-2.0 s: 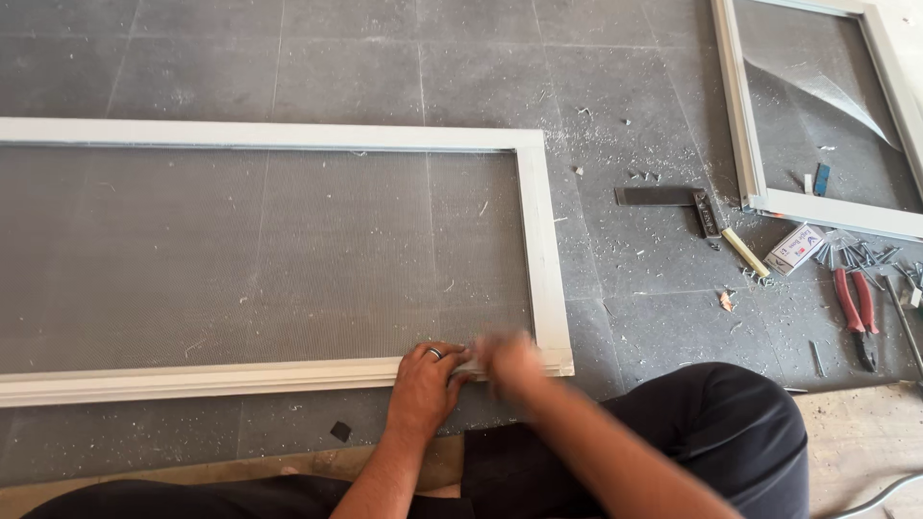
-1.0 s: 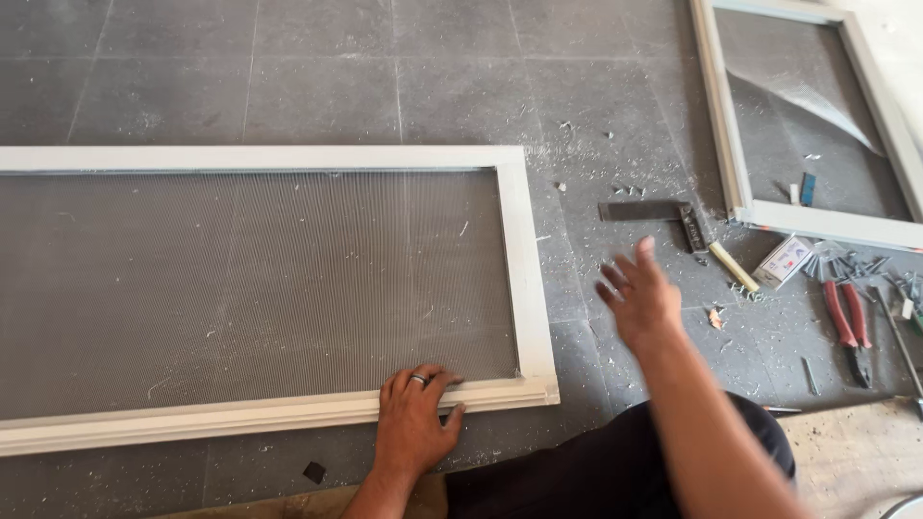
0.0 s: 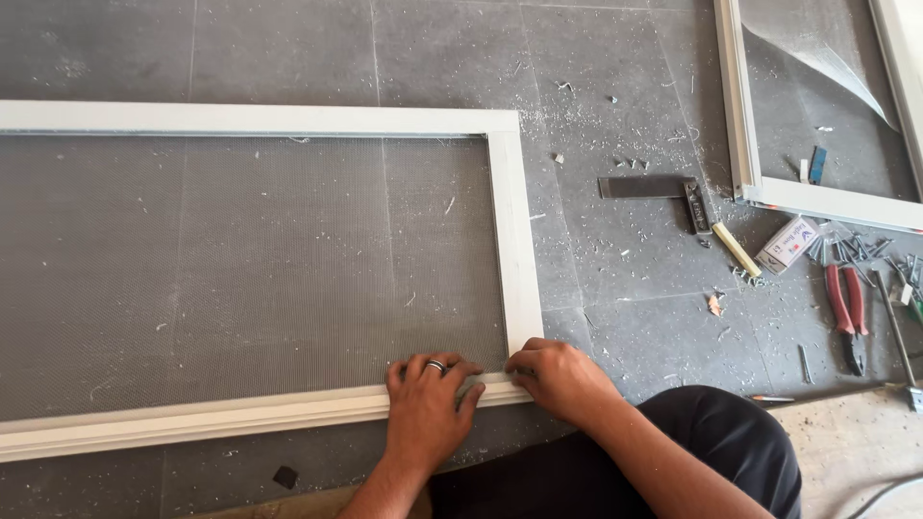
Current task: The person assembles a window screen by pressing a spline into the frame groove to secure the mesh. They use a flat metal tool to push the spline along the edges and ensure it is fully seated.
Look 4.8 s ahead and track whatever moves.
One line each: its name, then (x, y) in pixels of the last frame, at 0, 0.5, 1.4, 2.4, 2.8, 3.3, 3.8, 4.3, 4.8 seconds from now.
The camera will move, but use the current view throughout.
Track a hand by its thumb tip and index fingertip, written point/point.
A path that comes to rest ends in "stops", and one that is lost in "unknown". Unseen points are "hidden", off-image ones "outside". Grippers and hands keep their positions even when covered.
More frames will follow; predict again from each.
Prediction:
long white-framed mesh window screen: (245, 265) (264, 273) (274, 270) (256, 274) (252, 275) (237, 273) (228, 276) (209, 274) (203, 275)
left hand: (481, 392)/(477, 372) (499, 384)/(492, 372) (491, 367)/(484, 367) (461, 385)/(458, 374) (460, 384)/(448, 369) (441, 396)/(430, 374) (430, 379)/(419, 369) (416, 397)/(405, 381) (404, 393)/(388, 370)
right hand: (518, 380)/(513, 371) (517, 364)/(516, 364) (513, 371)/(517, 364) (488, 379)/(489, 374) (481, 384)/(481, 376) (465, 380)/(465, 375) (455, 374)/(459, 370) (434, 387)/(436, 381) (433, 370)/(447, 361)

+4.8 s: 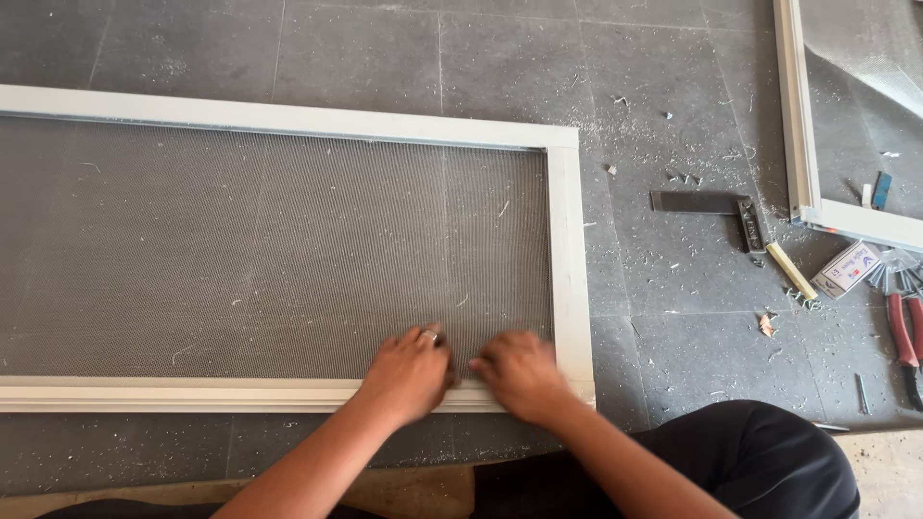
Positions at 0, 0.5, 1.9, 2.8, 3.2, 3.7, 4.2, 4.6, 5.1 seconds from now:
long white-framed mesh window screen: (274, 255) (288, 264) (331, 273) (309, 275) (299, 271) (292, 267) (287, 276) (299, 276) (325, 266)
left hand: (448, 383)/(433, 360) (486, 426)/(472, 381) (483, 404)/(474, 390) (479, 406)/(472, 385) (477, 393)/(463, 391) (477, 403)/(467, 378) (468, 416)/(458, 390) (467, 416)/(459, 390) (469, 406)/(461, 393)
right hand: (478, 363)/(490, 356) (606, 346)/(608, 337) (513, 399)/(508, 392) (495, 395)/(494, 389) (490, 392)/(494, 387) (494, 398)/(490, 378) (494, 394)/(495, 372) (508, 411)/(502, 396) (495, 401)/(494, 393)

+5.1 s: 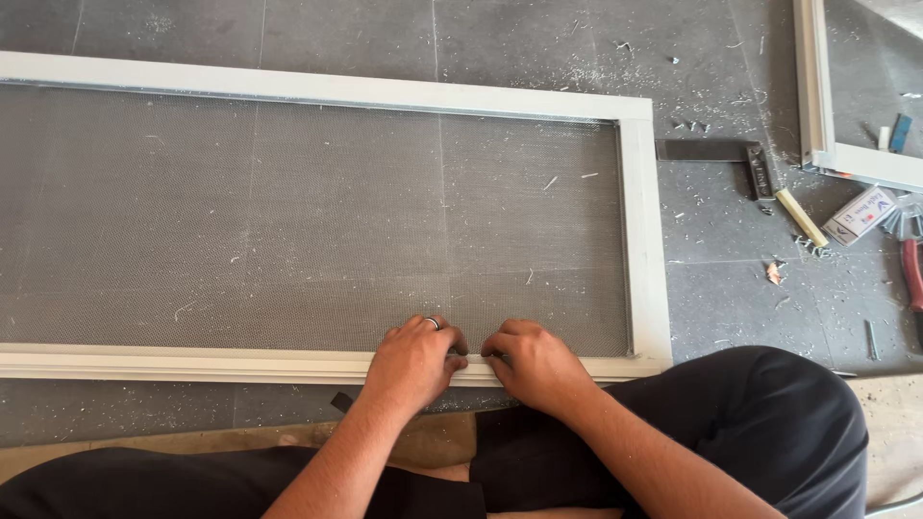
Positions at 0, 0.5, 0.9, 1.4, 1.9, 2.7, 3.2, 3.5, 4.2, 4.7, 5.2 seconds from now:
long white-framed mesh window screen: (313, 225) (314, 234) (311, 234) (311, 235) (309, 227) (329, 241) (331, 243) (333, 237) (324, 245) (311, 242) (309, 249)
left hand: (465, 367)/(457, 354) (443, 358)/(442, 352) (440, 373)/(430, 349) (441, 349)/(431, 344) (414, 389)/(417, 354) (484, 377)/(472, 362) (474, 364)/(457, 349) (455, 373)/(443, 355) (429, 380)/(418, 358) (414, 376)/(401, 356) (391, 373)/(387, 363)
right hand: (492, 362)/(491, 354) (474, 354)/(479, 348) (463, 369)/(462, 359) (459, 352)/(462, 350) (490, 391)/(489, 361) (501, 368)/(500, 363) (488, 361)/(494, 355) (470, 369)/(472, 363) (448, 379)/(451, 368) (438, 376)/(442, 365) (420, 372)/(425, 369)

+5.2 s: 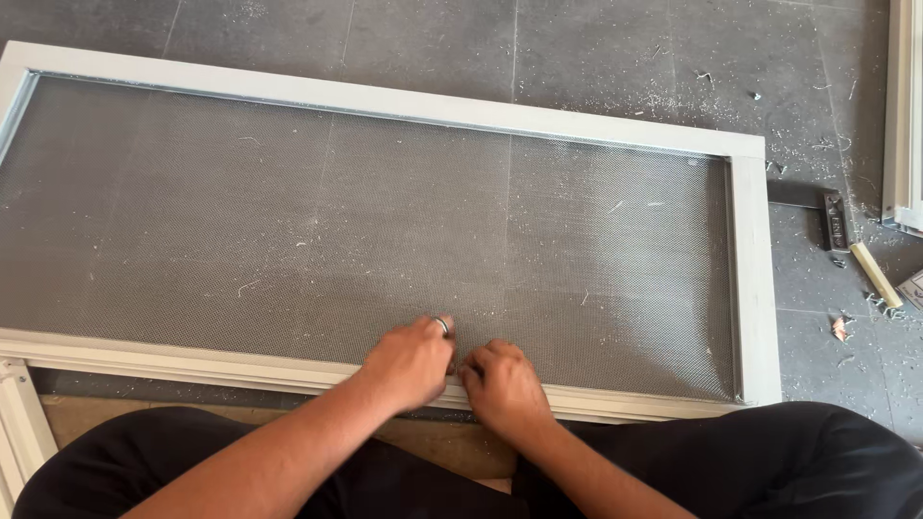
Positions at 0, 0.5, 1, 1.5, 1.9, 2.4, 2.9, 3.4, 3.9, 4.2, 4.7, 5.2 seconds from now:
long white-framed mesh window screen: (375, 238) (385, 238) (382, 237) (414, 232) (444, 234) (431, 234) (444, 233) (442, 238) (452, 236) (448, 238) (446, 237) (454, 243)
left hand: (439, 368)/(435, 358) (423, 389)/(421, 367) (410, 376)/(412, 351) (437, 373)/(448, 354) (478, 376)/(468, 361) (471, 363)/(466, 356) (451, 373)/(440, 350) (443, 357)/(430, 349) (417, 375)/(409, 351) (416, 374)/(408, 358) (400, 380)/(395, 352) (387, 373)/(381, 357)
right hand: (467, 372)/(472, 369) (444, 382)/(443, 374) (445, 383)/(454, 367) (518, 406)/(519, 366) (504, 379)/(508, 370) (498, 365)/(504, 357) (471, 376)/(474, 367) (465, 358)/(472, 357) (442, 375)/(444, 368) (438, 371)/(441, 368) (423, 381)/(426, 365) (411, 371)/(413, 366)

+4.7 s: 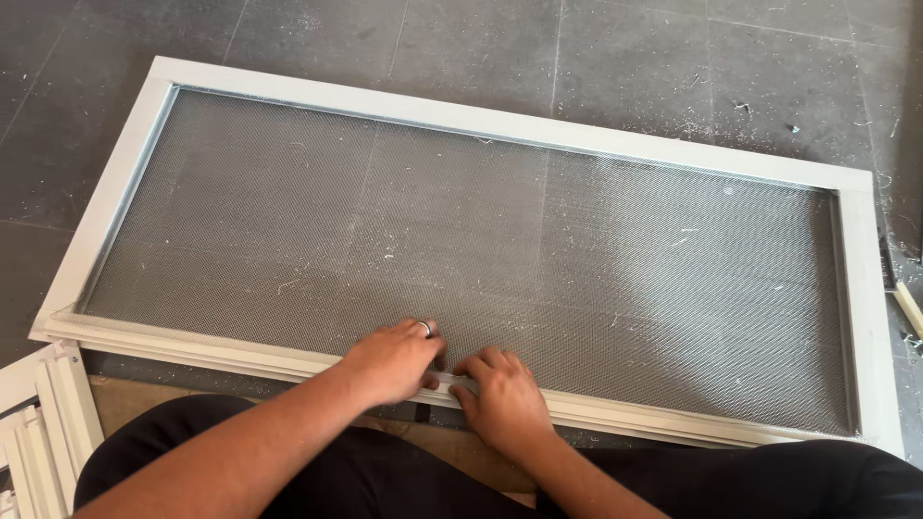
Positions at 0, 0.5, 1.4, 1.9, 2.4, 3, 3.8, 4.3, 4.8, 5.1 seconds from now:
long white-framed mesh window screen: (485, 249) (492, 255) (497, 261) (497, 268) (497, 268) (487, 279) (465, 277) (453, 271) (431, 264) (426, 264)
left hand: (436, 386)/(432, 359) (424, 379)/(418, 363) (397, 386)/(398, 366) (397, 375)/(395, 359) (365, 372)/(366, 363) (321, 390)/(329, 373) (288, 392)/(298, 366) (304, 367)/(293, 360) (255, 380)/(254, 368) (254, 386)/(251, 368)
right hand: (458, 389)/(461, 373) (447, 378)/(449, 374) (419, 381)/(420, 372) (418, 373)/(424, 370) (388, 382)/(395, 376) (347, 391)/(357, 381) (308, 390)/(320, 380) (317, 369)/(330, 372) (275, 384)/(288, 379) (276, 380)/(287, 377)

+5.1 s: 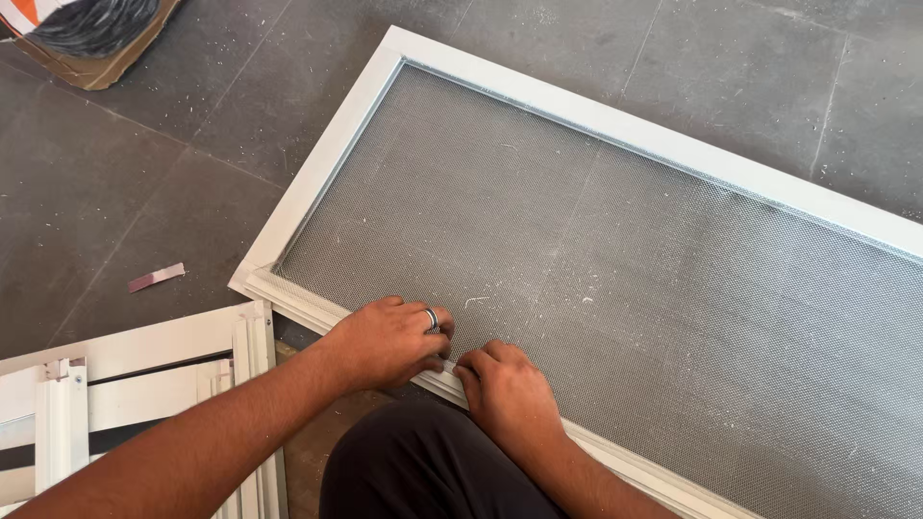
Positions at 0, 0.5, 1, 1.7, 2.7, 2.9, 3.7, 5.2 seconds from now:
long white-framed mesh window screen: (645, 291) (645, 300) (630, 284) (614, 284) (572, 267) (572, 267) (533, 257) (538, 250)
left hand: (438, 371)/(436, 352) (440, 359)/(439, 341) (396, 345)/(394, 334) (368, 346)/(372, 328) (342, 328)/(347, 312) (348, 313)/(350, 308) (301, 302)/(303, 302) (264, 271)/(271, 269)
right hand: (460, 372)/(466, 369) (461, 361)/(465, 357) (413, 354)/(421, 347) (384, 354)/(397, 340) (359, 337)/(374, 328) (365, 323)/(377, 322) (332, 312)/(340, 312) (294, 281)/(304, 281)

